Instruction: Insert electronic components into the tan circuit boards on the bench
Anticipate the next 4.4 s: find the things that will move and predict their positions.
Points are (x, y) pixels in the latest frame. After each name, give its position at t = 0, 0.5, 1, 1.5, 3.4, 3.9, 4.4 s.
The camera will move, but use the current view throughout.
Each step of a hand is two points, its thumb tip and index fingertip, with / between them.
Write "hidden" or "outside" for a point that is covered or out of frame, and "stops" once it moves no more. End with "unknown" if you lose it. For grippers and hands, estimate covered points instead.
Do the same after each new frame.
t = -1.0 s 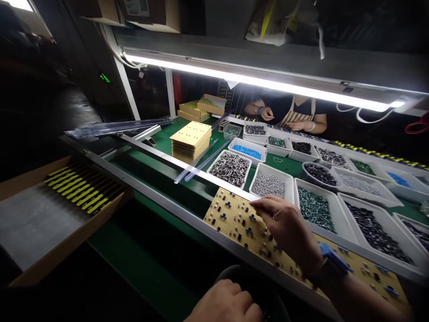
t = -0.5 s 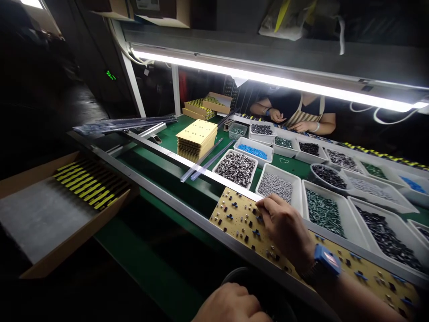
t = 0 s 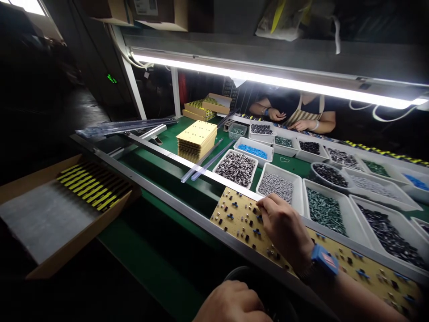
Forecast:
left hand: outside (268, 316)/(270, 318) (233, 191)/(237, 193) (234, 191)/(237, 196) (233, 204)/(236, 206) (229, 202)/(233, 207) outside
right hand: (262, 205)/(257, 210) (269, 214)/(262, 203) unknown

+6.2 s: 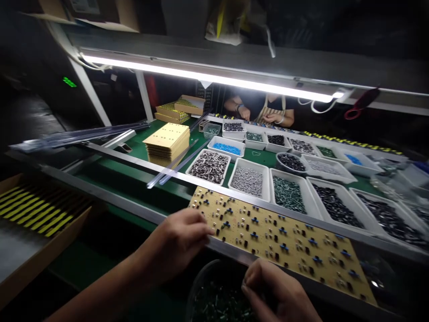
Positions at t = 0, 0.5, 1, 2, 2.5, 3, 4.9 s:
left hand: (210, 236)/(220, 237) (278, 320)/(275, 314) outside/(260, 321) (254, 230)/(260, 233) (249, 205)/(255, 211) (254, 213)/(260, 215) (248, 220)/(255, 225)

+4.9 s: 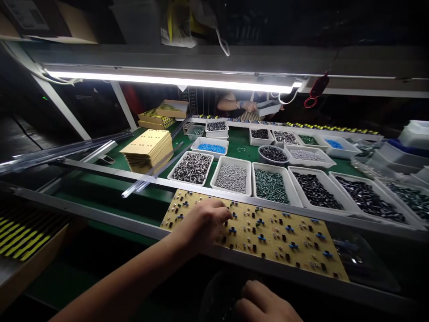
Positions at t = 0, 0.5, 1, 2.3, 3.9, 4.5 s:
left hand: (225, 216)/(232, 220) (224, 215)/(229, 222) (241, 315)/(237, 315) (222, 233)/(229, 237) (240, 271)/(246, 282) (282, 228)/(287, 236)

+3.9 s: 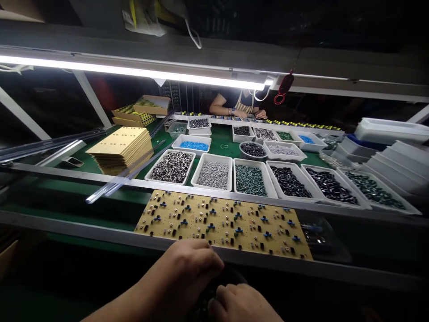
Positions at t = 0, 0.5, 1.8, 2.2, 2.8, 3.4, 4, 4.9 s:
left hand: (216, 266)/(221, 276) (258, 219)/(262, 226) unknown
right hand: (215, 303)/(222, 317) (209, 306)/(212, 299) (294, 209)/(288, 209) (288, 210)/(282, 214) (199, 316)/(213, 319) (283, 267)/(267, 264) (296, 226)/(287, 227) unknown

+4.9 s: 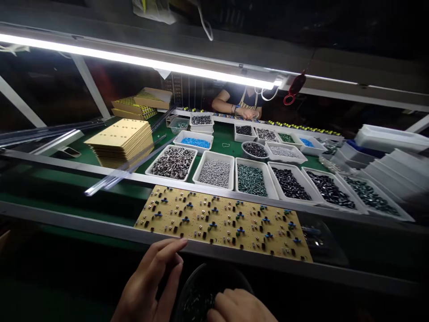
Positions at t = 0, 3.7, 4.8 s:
white tray of green capacitors: (252, 179) (254, 184) (177, 317)

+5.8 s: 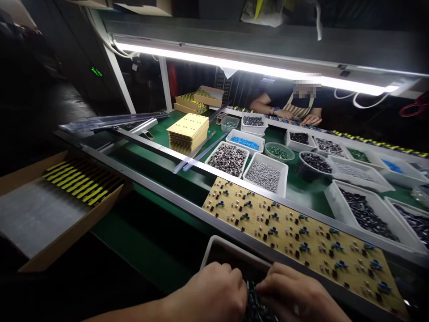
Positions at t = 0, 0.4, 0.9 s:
small dark green capacitor: hidden (263, 257) (254, 232)
left hand: (240, 298)/(237, 294) (246, 301)/(238, 302) (251, 300)/(238, 299)
right hand: (265, 289)/(261, 295) (265, 259)/(261, 253) (256, 230)/(254, 231)

